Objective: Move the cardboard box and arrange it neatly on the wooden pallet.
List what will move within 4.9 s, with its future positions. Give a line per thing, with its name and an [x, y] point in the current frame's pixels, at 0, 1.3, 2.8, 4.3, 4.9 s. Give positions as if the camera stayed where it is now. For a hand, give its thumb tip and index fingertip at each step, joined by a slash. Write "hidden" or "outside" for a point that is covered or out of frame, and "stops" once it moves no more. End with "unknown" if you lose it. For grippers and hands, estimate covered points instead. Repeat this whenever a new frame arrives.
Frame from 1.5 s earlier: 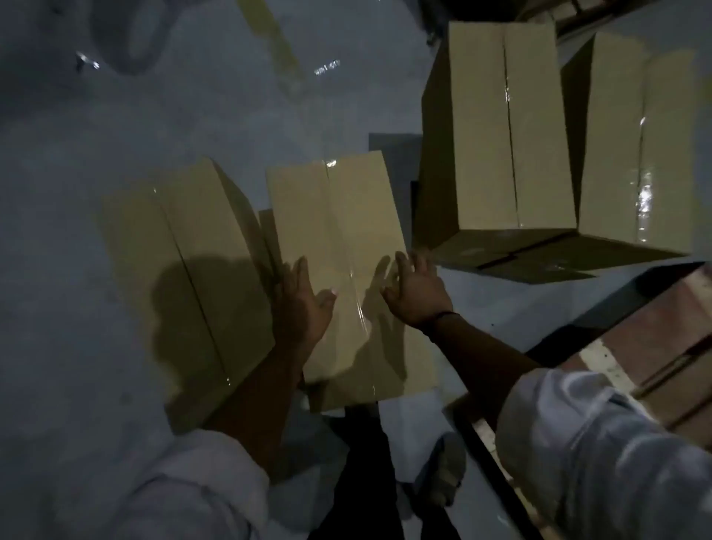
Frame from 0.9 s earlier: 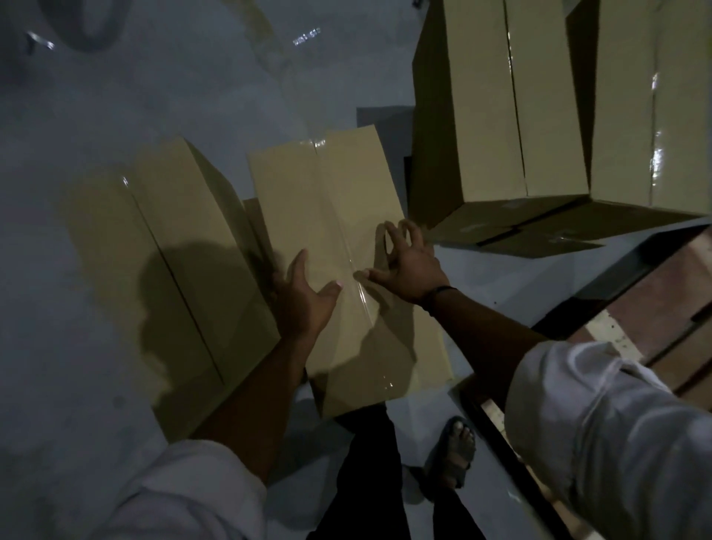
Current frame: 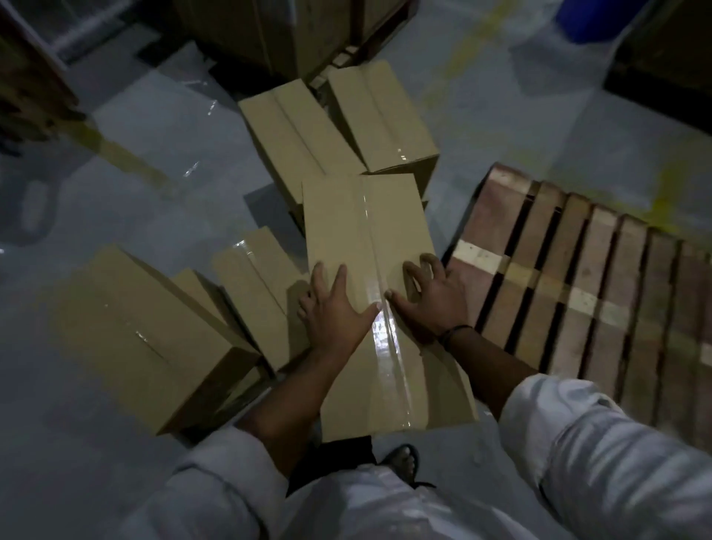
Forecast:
taped brown cardboard box: [380, 295] [578, 254] [587, 147] [539, 176] [538, 178]
left hand: [381, 302]/[342, 266] [589, 254]/[563, 212] [591, 139]/[572, 127] [536, 176]/[526, 155] [533, 179]/[525, 156]
right hand: [390, 292]/[408, 265] [596, 244]/[617, 245] [596, 151]/[607, 153] [548, 174]/[562, 164] [545, 176]/[559, 163]

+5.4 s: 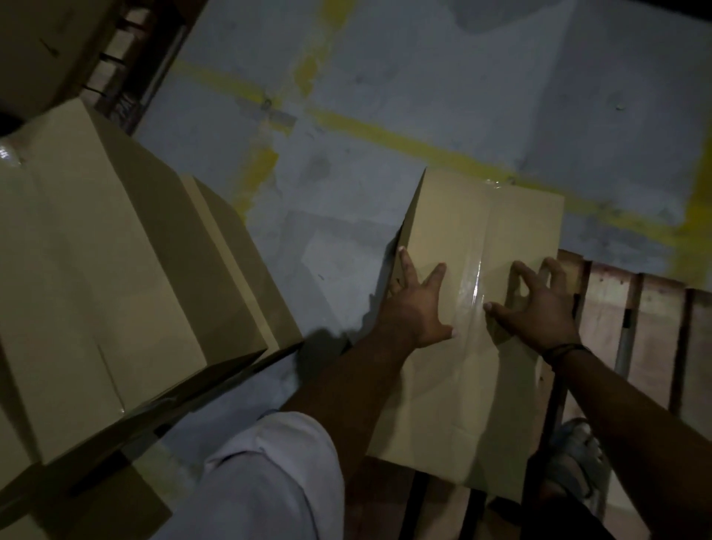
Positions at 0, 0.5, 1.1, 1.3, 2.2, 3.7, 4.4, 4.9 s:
taped brown cardboard box: [471, 317] [450, 314] [462, 301] [472, 301] [477, 299] [470, 298] [463, 301] [466, 307]
left hand: [455, 332]/[440, 261] [444, 383]/[437, 311] [410, 399]/[382, 341] [376, 454]/[361, 393] [387, 479]/[381, 412] [381, 452]/[388, 379] [364, 444]/[387, 385] [296, 504]/[299, 413]
right hand: [488, 307]/[517, 266] [479, 363]/[520, 319] [434, 413]/[476, 372] [414, 437]/[464, 406] [417, 453]/[493, 427] [415, 436]/[486, 401] [418, 438]/[487, 411] [328, 468]/[407, 406]

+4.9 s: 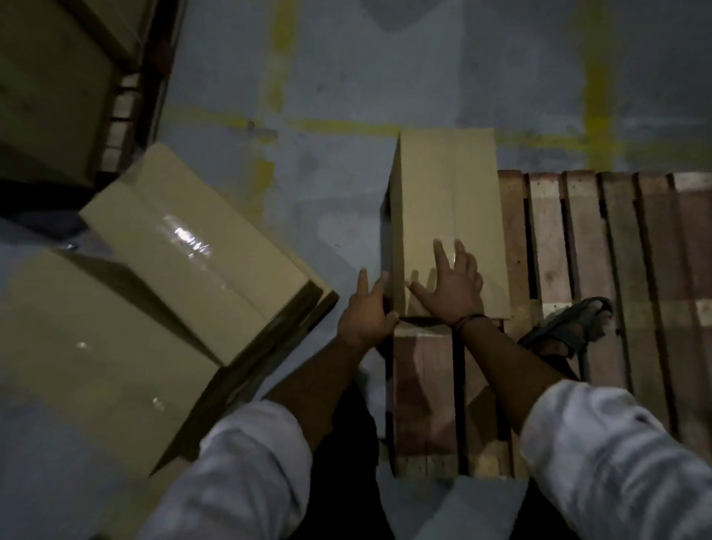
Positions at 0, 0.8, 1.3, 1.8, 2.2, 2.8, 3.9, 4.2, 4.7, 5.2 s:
left hand: [397, 313]/[382, 272] [165, 416]/[126, 389] outside outside outside outside outside outside outside outside
right hand: [410, 282]/[440, 242] [158, 370]/[163, 298] outside/[41, 527] outside outside outside outside outside outside outside

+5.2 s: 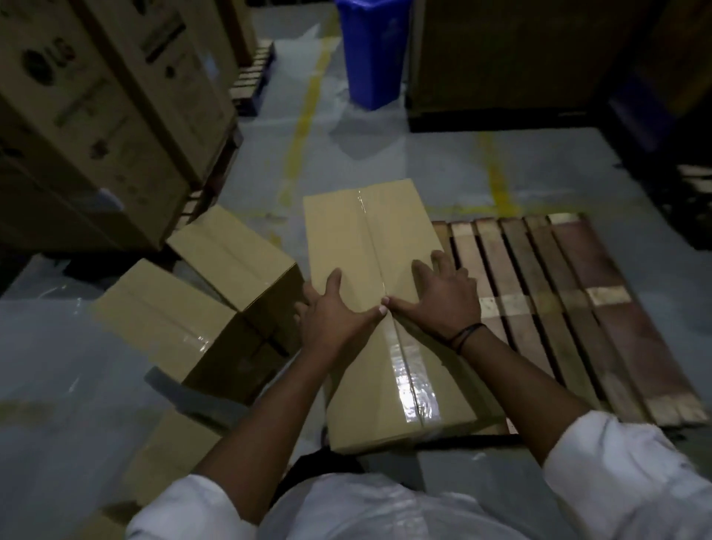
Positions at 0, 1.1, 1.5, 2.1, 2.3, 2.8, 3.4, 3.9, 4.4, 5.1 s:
taped brown cardboard box: [389, 306] [451, 183] [469, 196] [458, 223] [453, 232] stops
left hand: [387, 304]/[336, 269] [445, 178]/[427, 162] [464, 191]/[447, 179] [452, 220]/[436, 211] [445, 229]/[426, 224] [448, 269]/[437, 245] [435, 277]/[439, 249] [442, 276]/[438, 243] [447, 271]/[436, 240] [439, 277]/[436, 242]
right hand: [385, 300]/[416, 267] [450, 175]/[475, 163] [476, 193]/[489, 183] [469, 228]/[477, 213] [466, 233]/[478, 223] [467, 258]/[473, 238] [467, 280]/[471, 252] [467, 244]/[487, 236] [478, 250]/[483, 243] [477, 247]/[484, 239]

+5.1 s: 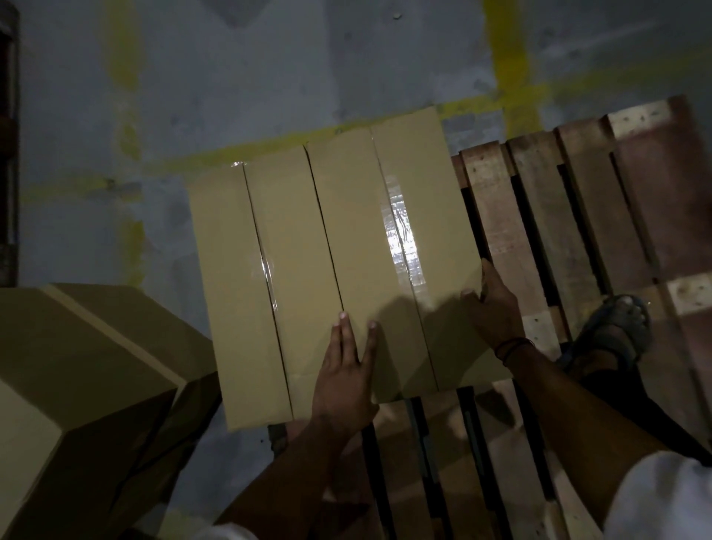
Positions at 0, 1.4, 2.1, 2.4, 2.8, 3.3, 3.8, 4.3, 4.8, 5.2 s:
taped brown cardboard box: [28, 445] [28, 445] [28, 445] [28, 445] [28, 445] [28, 445] [28, 445] [28, 445] outside [20, 381]
left hand: [384, 399]/[370, 322] [347, 388]/[312, 311] outside/[13, 477] outside outside outside outside outside outside outside
right hand: [467, 293]/[485, 263] [326, 343]/[344, 273] outside/[47, 491] outside outside outside outside outside outside outside

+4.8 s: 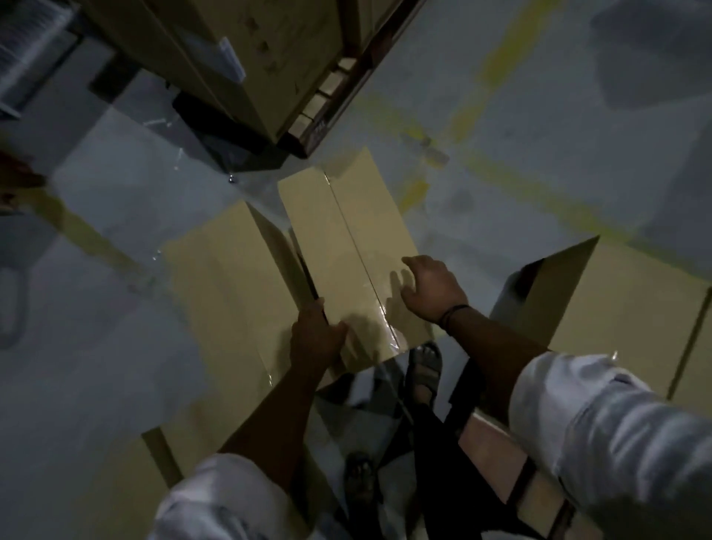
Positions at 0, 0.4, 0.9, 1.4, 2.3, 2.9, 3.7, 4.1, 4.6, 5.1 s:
taped brown cardboard box: [358, 262] [359, 257] [392, 260] [489, 342] outside outside outside outside outside outside
left hand: [355, 319]/[328, 303] [356, 272]/[323, 254] [391, 257]/[352, 244] [516, 403]/[454, 304] outside unknown
right hand: [406, 291]/[407, 261] [384, 252]/[389, 226] [398, 258]/[418, 225] [504, 352]/[559, 321] unknown

